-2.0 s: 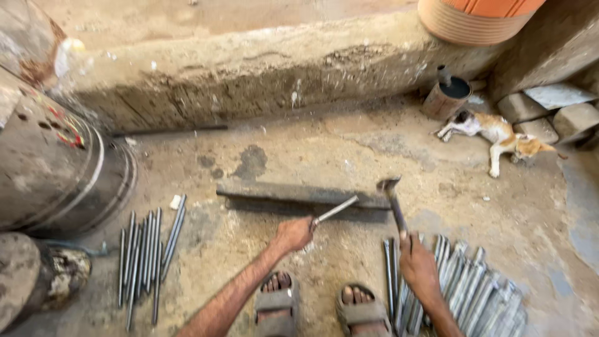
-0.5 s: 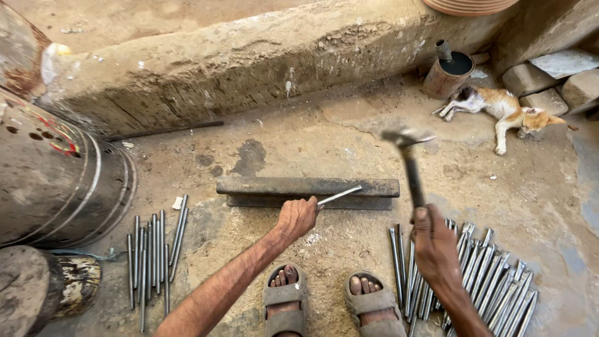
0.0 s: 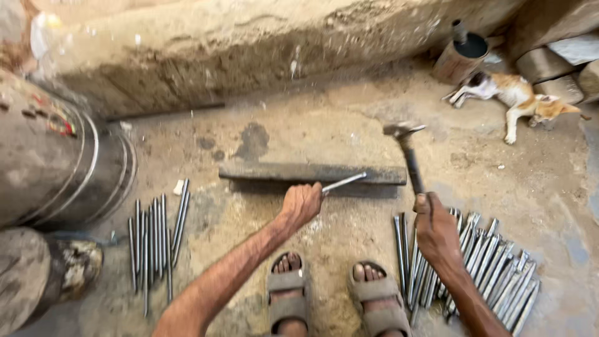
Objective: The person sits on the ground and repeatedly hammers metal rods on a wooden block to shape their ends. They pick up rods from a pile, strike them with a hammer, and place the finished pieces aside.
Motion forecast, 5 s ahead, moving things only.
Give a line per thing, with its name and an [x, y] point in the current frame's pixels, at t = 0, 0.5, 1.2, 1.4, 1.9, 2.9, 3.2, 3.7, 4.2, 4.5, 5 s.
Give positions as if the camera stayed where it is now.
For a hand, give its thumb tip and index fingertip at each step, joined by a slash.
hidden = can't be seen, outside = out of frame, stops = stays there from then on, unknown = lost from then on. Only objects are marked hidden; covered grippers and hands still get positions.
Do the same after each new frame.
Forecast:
hammer with dark handle: [413, 167] [405, 171] [404, 181] [385, 185] [382, 185] [425, 167] [386, 197] [388, 198] [444, 171] [414, 173] [412, 171]
steel rod with flattened tip: [339, 184] [337, 186] [336, 186] [333, 185] [329, 209] [342, 186] [340, 187] [340, 178] [346, 180] stops
left hand: [325, 188]/[315, 192] [320, 194]/[312, 197] [320, 193]/[310, 196] [318, 193]/[310, 197] [323, 212]/[316, 215] [325, 196]/[316, 198] [321, 192]/[316, 190] [322, 183]/[316, 187] [325, 188]/[319, 190] stops
right hand: [424, 198]/[421, 205] [414, 201]/[413, 209] [403, 208]/[403, 218] [392, 213]/[396, 216] [388, 202]/[392, 208] [432, 210]/[424, 218] [395, 208]/[396, 213] [398, 215]/[401, 221] [433, 203]/[425, 208] [423, 202]/[421, 213] [417, 201]/[416, 211]

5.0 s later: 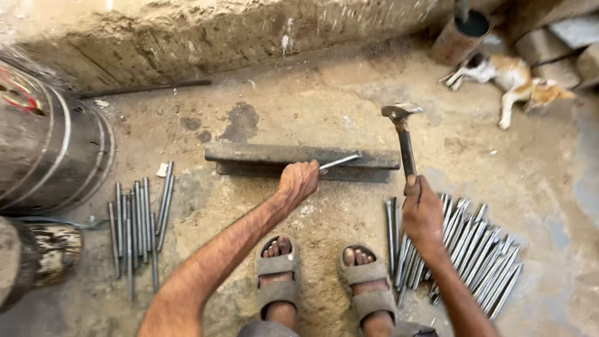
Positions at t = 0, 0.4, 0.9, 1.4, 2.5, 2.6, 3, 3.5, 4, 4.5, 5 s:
hammer with dark handle: [407, 154] [385, 175] [387, 171] [391, 170] [377, 174] [379, 174] [375, 168] [410, 163] [425, 150] [399, 158] [415, 152]
steel rod with flattened tip: [334, 164] [339, 176] [328, 212] [333, 162] [330, 165] [333, 180] [323, 205] [352, 155] [353, 158] [348, 159] [347, 160]
left hand: [316, 169]/[309, 171] [320, 188]/[312, 189] [323, 216]/[318, 217] [322, 176]/[311, 179] [317, 180]/[308, 183] [320, 193]/[313, 199] [319, 213]/[316, 216] [340, 166]/[327, 169] [342, 168]/[330, 172] [336, 170]/[326, 174] [334, 172]/[324, 175]
right hand: [411, 185]/[409, 195] [393, 193]/[395, 202] [393, 189]/[393, 198] [399, 191]/[400, 199] [384, 193]/[389, 198] [386, 194]/[392, 199] [383, 188]/[387, 194] [417, 187]/[410, 199] [435, 181]/[425, 194] [410, 186]/[406, 194] [420, 187]/[413, 197]

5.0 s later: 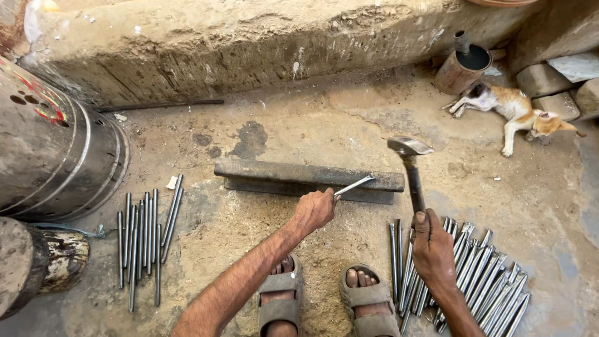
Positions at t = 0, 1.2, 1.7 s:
hammer with dark handle: [415, 184] [397, 198] [408, 202]

